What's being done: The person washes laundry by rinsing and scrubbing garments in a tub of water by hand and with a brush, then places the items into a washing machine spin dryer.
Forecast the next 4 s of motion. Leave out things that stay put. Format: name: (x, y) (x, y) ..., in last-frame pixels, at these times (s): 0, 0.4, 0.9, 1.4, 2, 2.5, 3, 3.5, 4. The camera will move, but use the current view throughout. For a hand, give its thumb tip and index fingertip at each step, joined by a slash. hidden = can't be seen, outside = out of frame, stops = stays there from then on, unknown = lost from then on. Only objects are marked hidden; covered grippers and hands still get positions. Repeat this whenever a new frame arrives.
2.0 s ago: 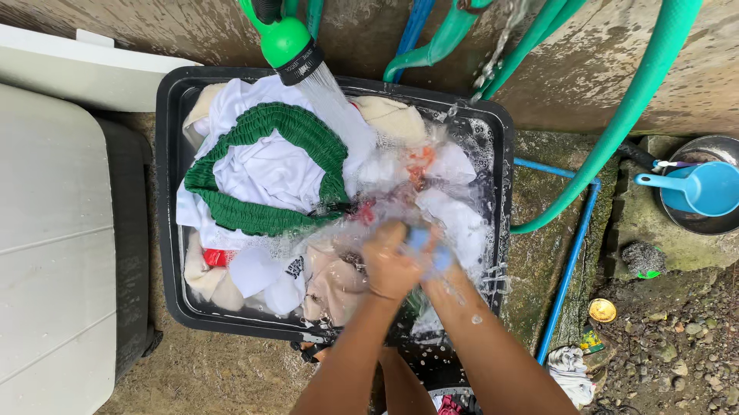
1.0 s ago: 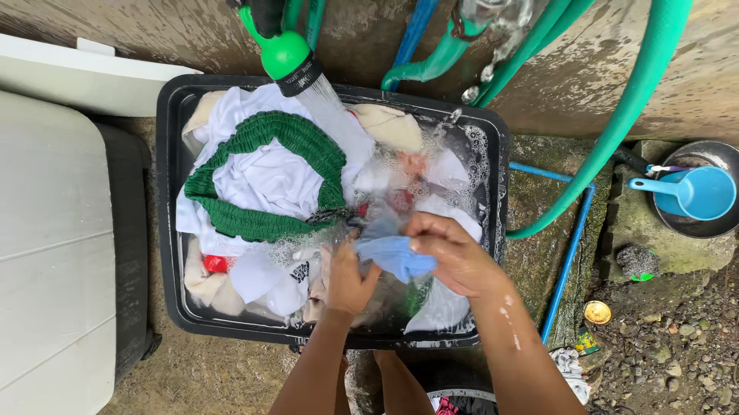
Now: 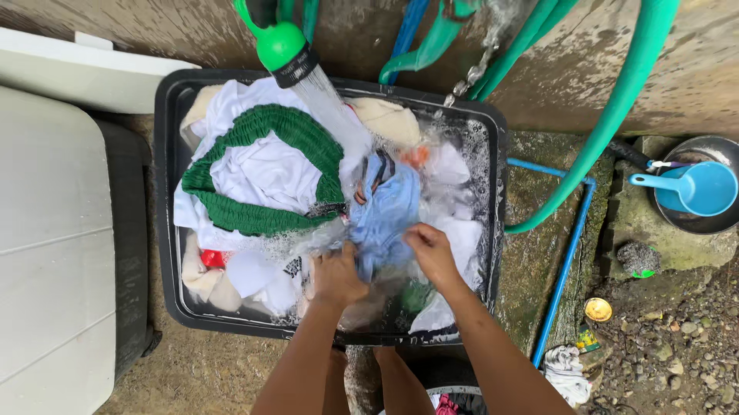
light blue printed child's shirt: (383, 213) (437, 262) (420, 227) (364, 219) (346, 249) (372, 233) (406, 198) (416, 193) (444, 207)
left hand: (363, 276)/(348, 255) (369, 226)/(358, 216) (434, 238)/(447, 224) (319, 195)/(339, 195) (368, 284)/(347, 239) (369, 291)/(342, 246) (437, 310)/(447, 279) (305, 254)/(307, 232) (401, 300)/(396, 268)
right hand: (408, 239)/(407, 239) (482, 314)/(446, 272) (434, 235)/(419, 224) (418, 231)/(413, 209) (382, 250)/(398, 240) (396, 232)/(399, 223) (423, 208)/(428, 202) (412, 231)/(417, 219) (478, 215)/(486, 205)

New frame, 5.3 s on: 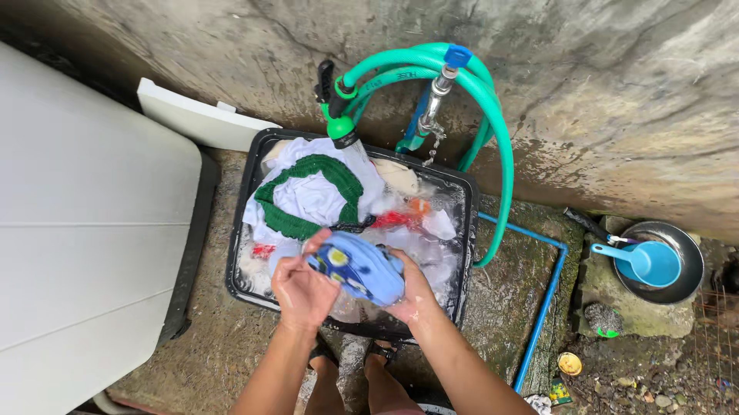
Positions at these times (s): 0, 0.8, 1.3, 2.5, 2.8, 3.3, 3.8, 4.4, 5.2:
light blue printed child's shirt: (352, 267) (318, 235) (201, 202) (93, 154) (186, 221) (114, 83) (115, 115) (89, 98) (111, 94)
left hand: (322, 264)/(338, 250) (303, 180)/(315, 189) (171, 183)/(204, 185) outside/(36, 51) (149, 139)/(201, 170) (126, 153)/(150, 109) (84, 100)/(108, 98) (29, 61)/(27, 68) outside/(12, 65)
right hand: (390, 245)/(371, 250) (308, 252)/(314, 243) (191, 210)/(207, 202) (84, 118)/(100, 136) (110, 62)/(112, 72) (181, 53)/(151, 77) (158, 101)/(174, 112) (109, 60)/(110, 64) (230, 64)/(224, 70)

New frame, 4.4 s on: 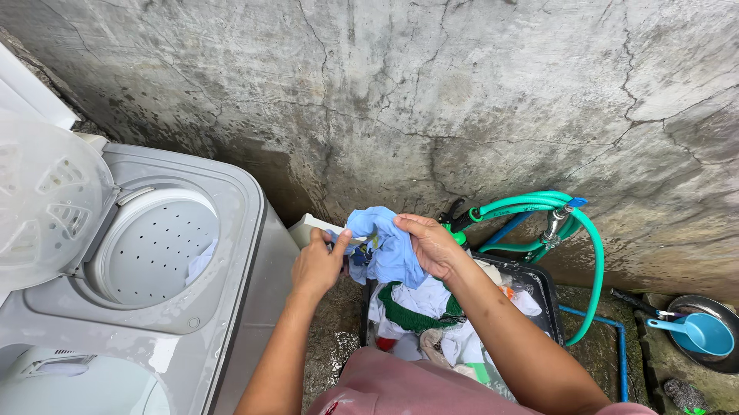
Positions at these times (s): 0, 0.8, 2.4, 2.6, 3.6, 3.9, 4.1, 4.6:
light blue printed child's shirt: (383, 246) (378, 239) outside (96, 220) (215, 287) hidden hidden hidden
left hand: (346, 227)/(321, 227) (294, 227)/(300, 224) outside (66, 267)/(43, 209) (203, 292)/(208, 290) (386, 285)/(381, 275) (465, 334)/(458, 318) (489, 407)/(488, 395)
right hand: (397, 223)/(387, 223) (449, 214)/(441, 217) unknown

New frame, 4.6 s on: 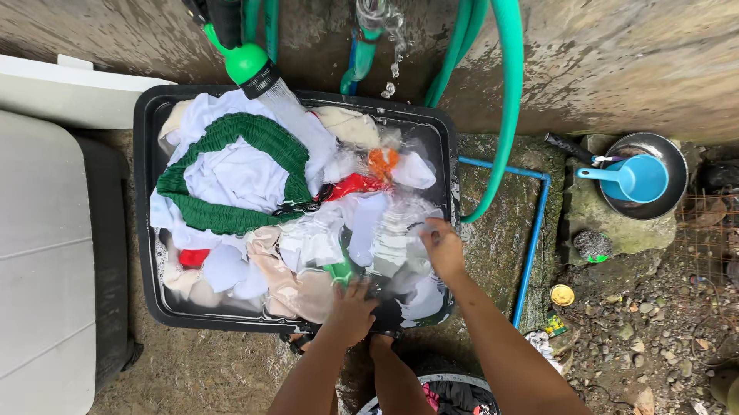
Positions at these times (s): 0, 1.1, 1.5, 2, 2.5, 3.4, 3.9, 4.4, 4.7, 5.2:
small white garment with dark trim: (418, 271) (408, 247) (396, 255) (412, 264) (397, 238) (401, 151) stops
off-white garment: (398, 231) hidden hidden hidden hidden (391, 259) (406, 186) (382, 200) stops
pale lavender-white garment: (364, 225) (364, 225) (364, 225) (364, 225) (364, 225) (339, 225) (345, 222) (362, 242) (373, 287) (365, 253)
left hand: (368, 310)/(370, 294) (451, 300)/(442, 302) (373, 275)/(369, 244) (446, 294)/(435, 293) (399, 219)/(390, 224) (341, 242)/(340, 234) (325, 231)/(314, 208) (358, 284)/(359, 261) (369, 265)/(384, 258) (342, 260)/(340, 242)
right hand: (421, 239)/(426, 228) (420, 239)/(409, 234) (402, 250)/(410, 245) (407, 236)/(390, 236) (408, 221)/(397, 216) (411, 260)/(393, 237) (435, 178)/(430, 171) (393, 261)/(397, 236) (411, 285)/(400, 260) (397, 272)/(399, 256)

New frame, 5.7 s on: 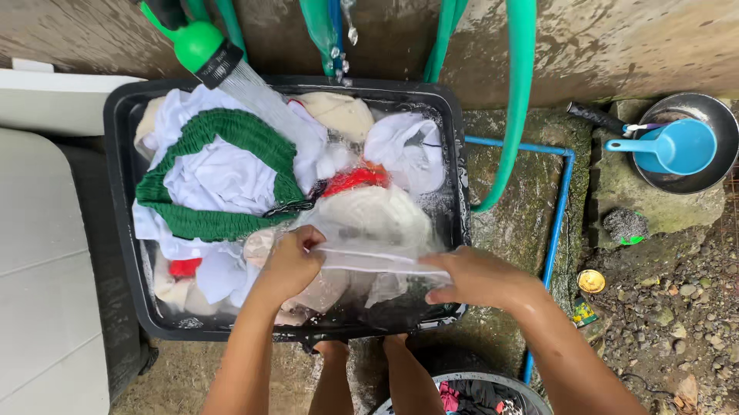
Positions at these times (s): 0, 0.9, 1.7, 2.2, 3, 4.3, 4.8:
pale lavender-white garment: (375, 261) (408, 239) (398, 246) (381, 252) (346, 322) (271, 249) (220, 334)
left hand: (325, 254)/(327, 244) (376, 257)/(359, 215) (386, 227)/(367, 222) (360, 266)/(361, 243) outside (186, 244)/(204, 230) (186, 283)/(242, 261)
right hand: (433, 306)/(424, 264) (441, 232)/(432, 229) (419, 223)/(402, 221) (386, 250)/(391, 252) (364, 233)/(329, 231) (322, 264)/(322, 263) (283, 317)/(253, 342)

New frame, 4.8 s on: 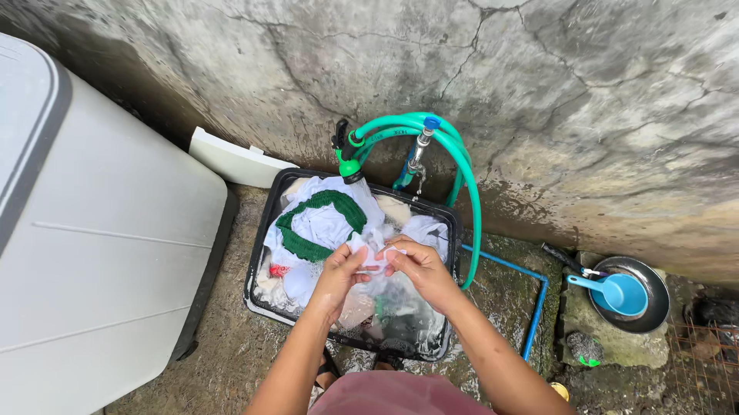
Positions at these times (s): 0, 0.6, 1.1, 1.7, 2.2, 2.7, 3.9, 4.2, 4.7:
pale lavender-white garment: (374, 259) (334, 276) (323, 254) (313, 248) (312, 242) (348, 227) (322, 246) (313, 239) (333, 252)
left hand: (364, 250)/(371, 253) (317, 248)/(327, 245) (254, 256)/(262, 246) (235, 240)/(288, 194) (182, 249)/(230, 212) (271, 225)/(296, 202) (262, 228)/(306, 201) (293, 234)/(288, 180) (234, 228)/(251, 237)
right hand: (392, 255)/(382, 261) (343, 271)/(351, 255) (402, 229)/(396, 231) (347, 254)/(347, 227) (374, 214)/(357, 200) (420, 226)/(417, 224) (401, 218)/(390, 219) (351, 237)/(329, 245) (424, 161)/(438, 174)

